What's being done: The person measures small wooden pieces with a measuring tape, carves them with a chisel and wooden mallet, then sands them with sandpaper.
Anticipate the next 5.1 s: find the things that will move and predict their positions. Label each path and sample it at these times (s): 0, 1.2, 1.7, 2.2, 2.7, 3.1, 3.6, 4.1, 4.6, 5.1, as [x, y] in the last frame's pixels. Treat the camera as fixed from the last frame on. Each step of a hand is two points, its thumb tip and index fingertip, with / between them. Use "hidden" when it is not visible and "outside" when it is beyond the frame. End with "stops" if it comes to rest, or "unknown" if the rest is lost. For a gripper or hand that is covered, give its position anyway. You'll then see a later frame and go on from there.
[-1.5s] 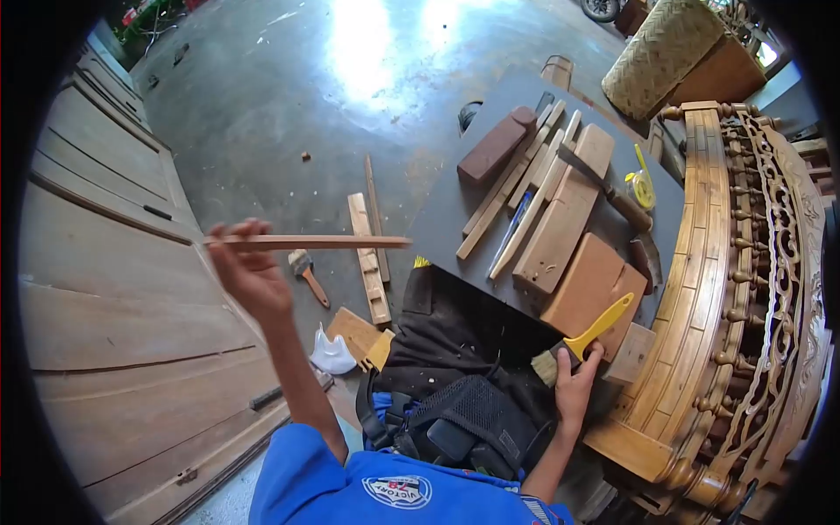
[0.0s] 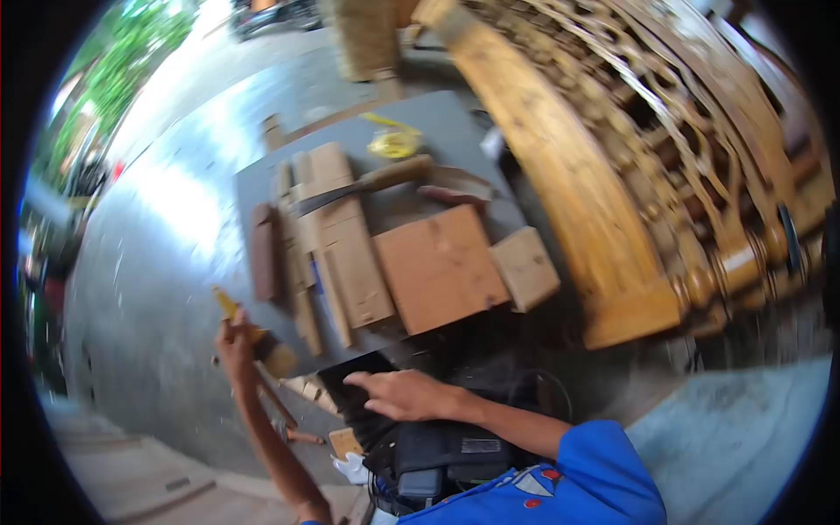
yellow-handled paintbrush: [249, 333] hidden [259, 296] stops
thin reddish wooden strip: [273, 396] [236, 359] [341, 311] [346, 309] [342, 297] [344, 298] [344, 290] [366, 280] [322, 299] [333, 291]
folded sandpaper sheet: [457, 188] [457, 188] [457, 188] [457, 188] [457, 188] [457, 188] [457, 188] [457, 188] [440, 208] [387, 239]
left hand: [240, 314]/[245, 313] [286, 259]/[273, 261] [420, 271]/[427, 254] [422, 270]/[428, 248] [268, 167]/[269, 159] [273, 175]/[278, 165] [274, 172]/[273, 159] [283, 291]/[280, 271] [285, 358]/[262, 335] [318, 333]/[291, 311]
right hand: [370, 404]/[349, 375] [510, 255]/[536, 237] [419, 175]/[408, 161] [361, 201]/[348, 191] [408, 295]/[394, 278] [414, 296]/[395, 277] [411, 292]/[394, 273] [434, 240]/[426, 215] [430, 251]/[435, 241] [392, 274]/[384, 217]

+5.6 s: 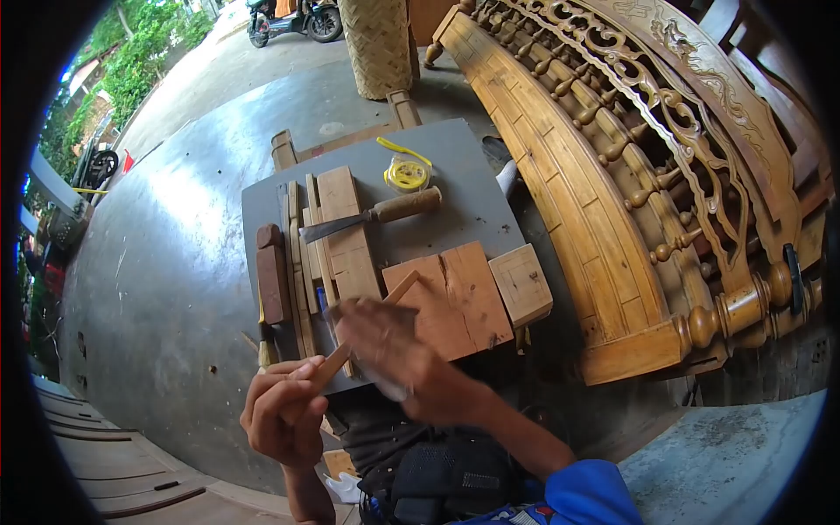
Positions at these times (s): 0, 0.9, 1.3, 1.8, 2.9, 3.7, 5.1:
thin reddish wooden strip: [344, 352] [335, 322] [322, 319] hidden hidden hidden [330, 308]
folded sandpaper sheet: [367, 344] [397, 292] [372, 290] [421, 301] [406, 306] [389, 290] [379, 289]
left hand: [326, 395]/[299, 378] [282, 346]/[267, 339] [324, 329]/[287, 297] [338, 330]/[314, 297] [314, 307]/[310, 281] [320, 317]/[310, 308] [308, 307]/[294, 308]
right hand: [395, 359]/[351, 311] [408, 311]/[381, 274] [380, 316]/[351, 271] [397, 333]/[362, 277] [388, 327]/[355, 268] [379, 313]/[348, 268] [387, 325]/[366, 267]

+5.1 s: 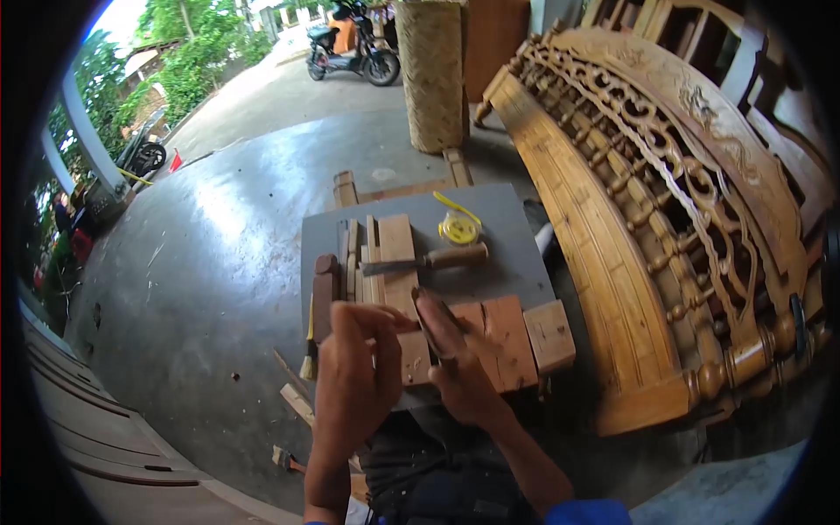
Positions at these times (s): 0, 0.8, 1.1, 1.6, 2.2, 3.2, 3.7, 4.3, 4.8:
thin reddish wooden strip: [409, 325] [424, 323] [426, 329] [429, 331] [444, 334] [438, 334] [433, 333] [448, 341] [440, 335]
folded sandpaper sheet: [434, 323] [439, 328] [438, 322] [436, 328] [449, 314] [442, 322] [436, 322] [436, 327] [453, 323]
left hand: [390, 322]/[381, 321] [390, 315]/[381, 331] [381, 322]/[372, 341] [375, 333]/[371, 347] [371, 335]/[363, 350] [341, 302]/[369, 357] [336, 293]/[361, 352] [358, 310]/[379, 373] [373, 291]/[381, 337]
right hand: [438, 353]/[429, 302] [440, 355]/[432, 306] [447, 349]/[439, 307] [454, 362]/[435, 319] [440, 331]/[430, 294] [444, 353]/[433, 307] [430, 345]/[422, 305] [447, 346]/[440, 308] [447, 348]/[437, 303]

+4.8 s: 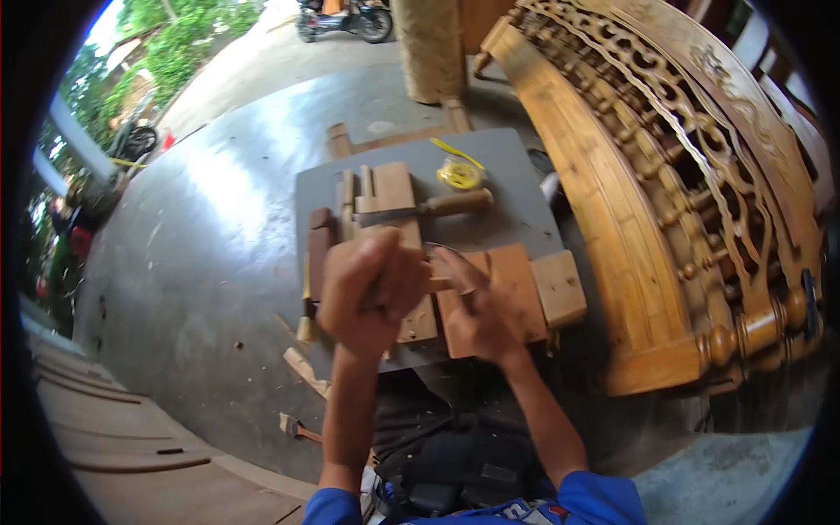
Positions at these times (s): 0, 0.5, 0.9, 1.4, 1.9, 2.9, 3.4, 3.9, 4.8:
thin reddish wooden strip: [438, 283] [442, 286] [488, 280] [441, 295] [450, 287] [418, 299] [422, 297] hidden hidden
folded sandpaper sheet: [455, 273] [453, 274] [412, 290] [435, 282] [461, 278] [474, 287] [465, 284] [473, 297] [488, 325]
left hand: [358, 235]/[370, 289] [318, 229]/[366, 317] [297, 267]/[337, 340] [274, 275]/[367, 307] [308, 307]/[388, 298] [349, 274]/[369, 282] [342, 242]/[361, 290] [391, 258]/[425, 316] [401, 306]/[390, 298]
right hand: [450, 301]/[438, 251] [452, 310]/[443, 253] [417, 322]/[409, 264] [438, 314]/[430, 258] [454, 318]/[439, 259] [460, 311]/[453, 263] [457, 318]/[440, 262] [462, 317]/[454, 289] [463, 338]/[447, 275]

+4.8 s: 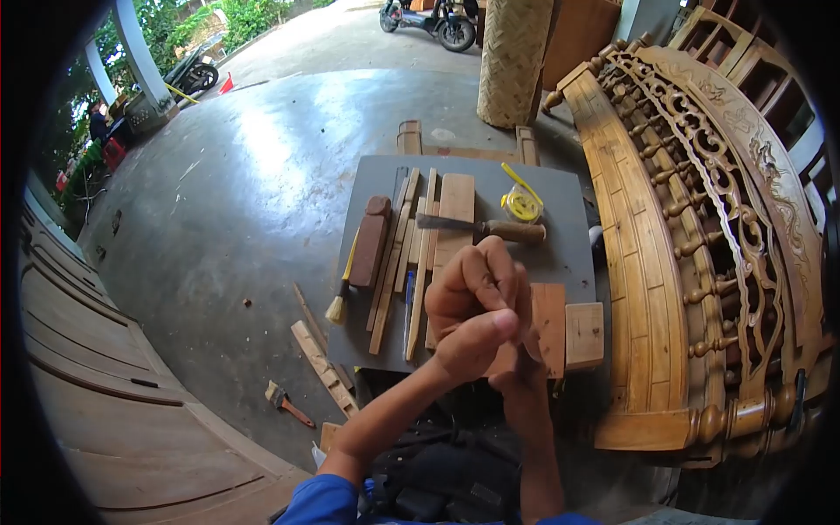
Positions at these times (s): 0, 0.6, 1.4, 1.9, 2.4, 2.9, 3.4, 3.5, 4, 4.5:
thin reddish wooden strip: hidden hidden [513, 295] [517, 294] [481, 248] [465, 228] hidden hidden hidden [446, 256]
folded sandpaper sheet: [528, 352] [538, 340] [587, 298] [571, 274] [606, 325] hidden hidden hidden hidden [504, 289]
tiny wooden piece: [247, 302] [247, 302] [247, 302] [247, 302] [247, 302] [247, 302] [247, 302] [247, 302] [258, 313] [224, 330]
left hand: [504, 315]/[485, 305] [543, 303]/[520, 310] [551, 289]/[530, 301] [553, 281]/[542, 292] [590, 294]/[570, 296] [280, 339]/[279, 336] [262, 411]/[246, 418] [262, 411]/[246, 417] [263, 412]/[246, 417] [267, 415]/[252, 423]
right hand: [500, 358]/[503, 296] [508, 373]/[538, 272] [580, 318]/[558, 280] [640, 310]/[591, 196] [613, 305]/[598, 254] [487, 277]/[491, 251] [270, 272]/[251, 259] [251, 303]/[241, 306] [255, 318]/[250, 309] [220, 324]/[218, 323]

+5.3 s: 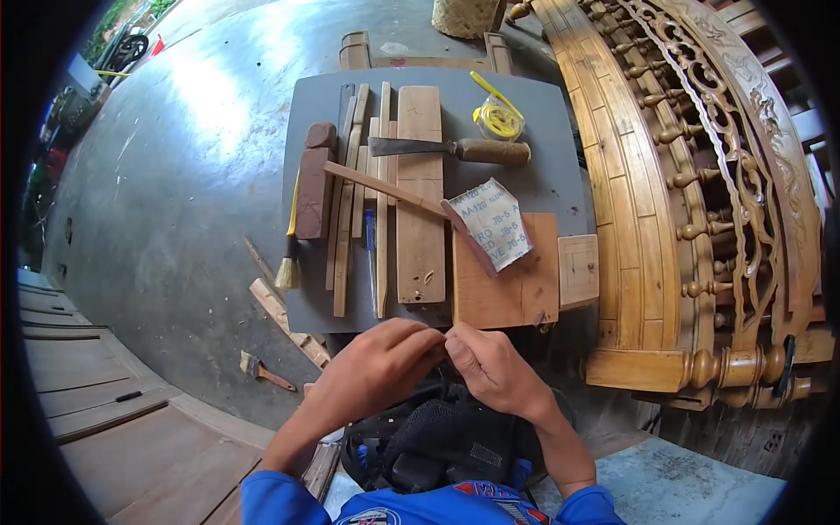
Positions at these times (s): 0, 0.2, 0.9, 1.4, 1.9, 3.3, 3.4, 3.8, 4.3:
tiny wooden piece: [446, 337] [447, 351] [497, 343] hidden hidden hidden hidden hidden hidden
wooden-handled chisel: [450, 148] [450, 148] [454, 147] [695, 276] [617, 321] [553, 299] [548, 300] [551, 302] [566, 299]
pale wooden mallet block: [577, 270] [577, 270] [577, 270] [577, 270] [577, 270] [577, 270] [577, 270] [577, 270] [763, 339]
left hand: [428, 362]/[439, 339] [429, 372]/[440, 349] [489, 346]/[495, 333] [487, 283]/[488, 268] [491, 296]/[492, 281] [547, 322]/[529, 291] stops
right hand: [445, 347]/[451, 353] [443, 360]/[463, 363] [502, 157]/[498, 131] [734, 306]/[786, 253] [631, 331]/[684, 316] [623, 291]/[667, 252] [598, 286]/[621, 276] [573, 300]/[602, 292] [746, 379]/[779, 355]

